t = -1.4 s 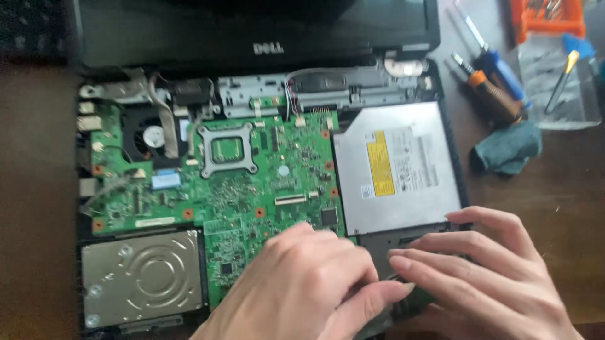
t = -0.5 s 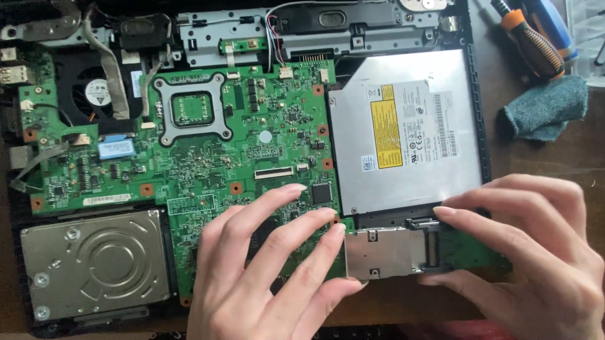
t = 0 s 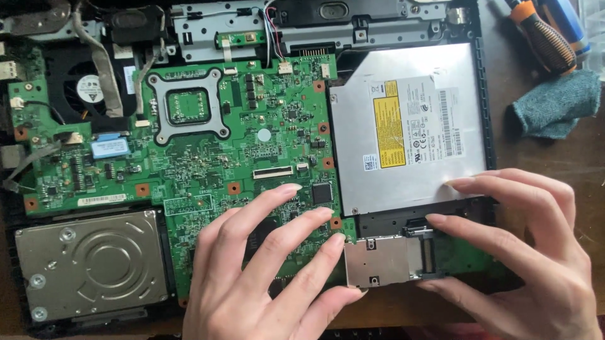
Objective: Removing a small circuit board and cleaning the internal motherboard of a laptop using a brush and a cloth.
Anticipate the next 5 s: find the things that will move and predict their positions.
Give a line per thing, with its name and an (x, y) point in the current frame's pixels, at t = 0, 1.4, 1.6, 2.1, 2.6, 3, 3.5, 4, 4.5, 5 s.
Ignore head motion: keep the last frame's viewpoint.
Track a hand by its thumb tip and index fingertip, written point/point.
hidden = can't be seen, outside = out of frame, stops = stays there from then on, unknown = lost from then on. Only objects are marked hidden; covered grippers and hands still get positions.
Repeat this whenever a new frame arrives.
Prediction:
small green circuit board with metal card cage: (422, 259) outside outside outside stops
blue spray bottle: hidden outside outside outside outside outside outside outside outside (597, 292)
left hand: (363, 281)/(337, 245) (175, 185)/(247, 163) (155, 124)/(207, 96) (78, 162)/(64, 124) outside outside outside outside outside outside
right hand: (420, 282)/(434, 213) (599, 200)/outside outside outside unknown

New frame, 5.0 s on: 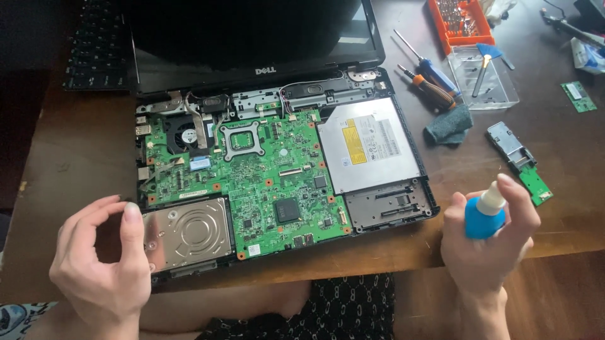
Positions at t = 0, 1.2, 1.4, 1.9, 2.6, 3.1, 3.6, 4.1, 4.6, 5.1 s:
blue spray bottle: (485, 214) (470, 226) (467, 227) (476, 231) (455, 252) (400, 271) (389, 284) (264, 284) (324, 260) (361, 225)
right hand: (456, 196)/(501, 184) (452, 204)/(478, 192) (453, 204)/(476, 194) (459, 207)/(492, 201) (437, 228)/(489, 232) (371, 259)/(406, 237) (358, 282)/(381, 256) (250, 267)/(236, 244) (290, 246)/(326, 212) (335, 205)/(367, 181)

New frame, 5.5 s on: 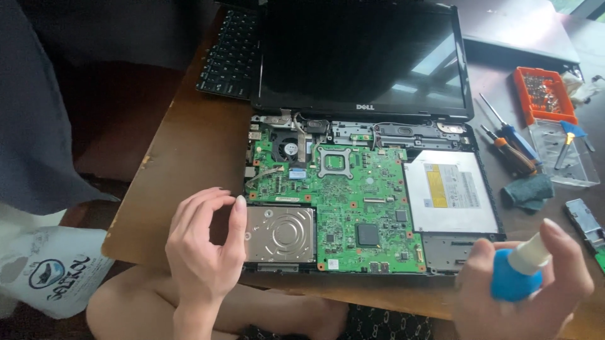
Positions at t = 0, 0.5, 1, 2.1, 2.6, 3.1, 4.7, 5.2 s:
blue spray bottle: (517, 272) (574, 294) outside outside outside outside outside outside
right hand: (482, 243)/(547, 226) (540, 256)/outside outside outside outside/(595, 336) (476, 328)/(444, 334) outside unknown

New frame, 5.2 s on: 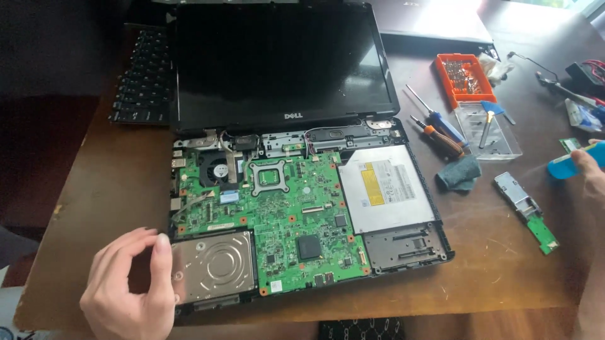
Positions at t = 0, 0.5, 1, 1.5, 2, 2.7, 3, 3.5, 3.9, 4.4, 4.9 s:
small brush with blue bristles: (488, 124) (488, 124) (488, 124) (485, 120) (493, 110) (342, 98) (354, 106) (367, 125) (376, 133) (351, 114) (336, 114)
left hand: (156, 235)/(158, 240) (156, 239)/(159, 244) (157, 241)/(157, 243) (159, 242)/(158, 242) (162, 245)/(158, 242) (167, 246)/(157, 242) (171, 248)/(160, 243) stops

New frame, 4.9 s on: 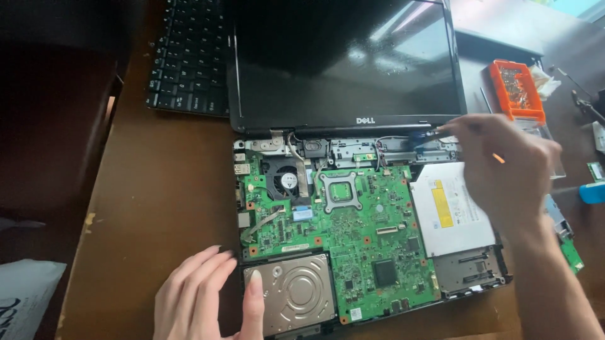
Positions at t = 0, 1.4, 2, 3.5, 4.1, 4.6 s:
small brush with blue bristles: (437, 133) (322, 138) (256, 123) (369, 110) (473, 206) (466, 221)
left hand: (252, 273)/(236, 262) (249, 276)/(235, 270) (246, 280)/(232, 272) (246, 279)/(238, 274) (243, 271)/(237, 270) (233, 267)/(229, 269)
right hand: (457, 123)/(450, 127) (342, 121)/(334, 118) (279, 90)/(272, 93) (398, 74)/(391, 75) (504, 170)/(492, 174) (495, 182)/(477, 190)

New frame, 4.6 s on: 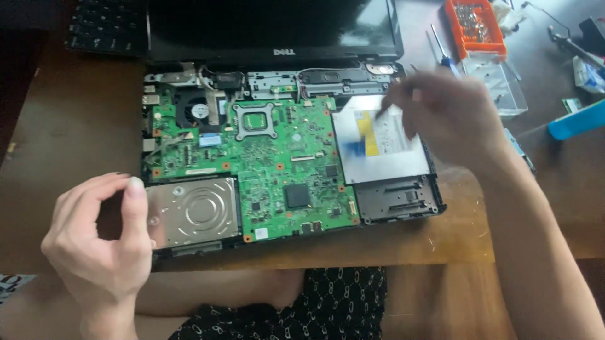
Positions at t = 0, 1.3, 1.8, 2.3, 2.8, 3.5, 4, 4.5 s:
small brush with blue bristles: (370, 132) (427, 169) (438, 122) (435, 142) (414, 156) (412, 153) (414, 145) (414, 145)
left hand: (131, 182)/(131, 185) (102, 190)/(106, 189) unknown
right hand: (404, 91)/(388, 103) (464, 100)/(441, 115) (462, 98)/(456, 100) (445, 123)/(443, 125) (417, 144)/(418, 141) (414, 137)/(415, 141) (406, 124)/(412, 124) (403, 125)/(413, 128)

